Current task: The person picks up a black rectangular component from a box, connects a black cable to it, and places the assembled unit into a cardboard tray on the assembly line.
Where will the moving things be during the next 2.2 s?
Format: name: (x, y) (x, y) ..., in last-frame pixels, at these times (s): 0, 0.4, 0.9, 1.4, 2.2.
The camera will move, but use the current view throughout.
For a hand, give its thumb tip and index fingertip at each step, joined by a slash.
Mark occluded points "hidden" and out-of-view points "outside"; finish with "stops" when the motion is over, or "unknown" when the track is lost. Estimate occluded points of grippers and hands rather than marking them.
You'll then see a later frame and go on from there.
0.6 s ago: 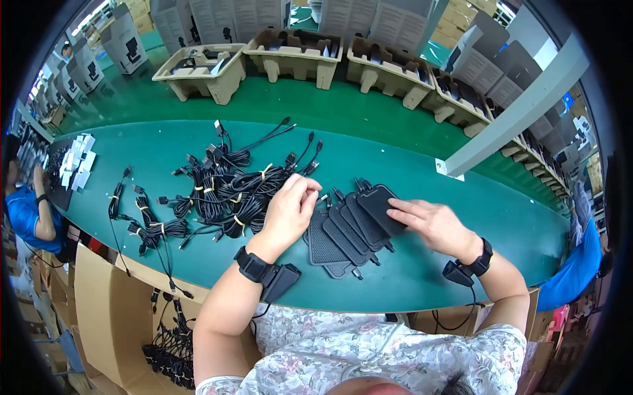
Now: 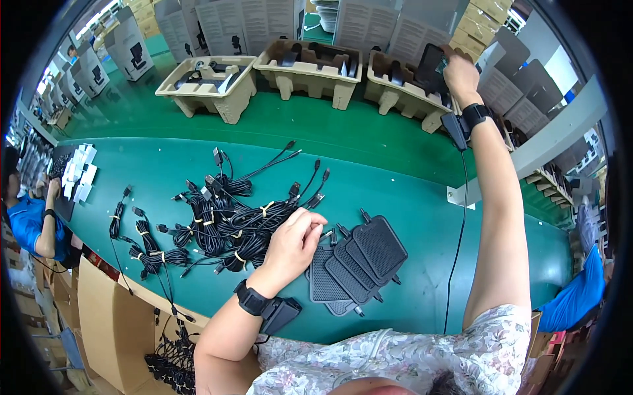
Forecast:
black rectangular pad: (432, 67) (420, 80) hidden hidden hidden
bundled black cable: (238, 187) (238, 187) (243, 183) (288, 142) (352, 148)
left hand: (318, 230)/(321, 225) (317, 225)/(318, 221) (325, 217)/(327, 209) (343, 221)/(335, 194) (318, 211)/(315, 200)
right hand: (448, 57)/(444, 45) (426, 79)/(429, 71) (245, 188)/(241, 179) (292, 130)/(286, 136) (368, 154)/(362, 131)

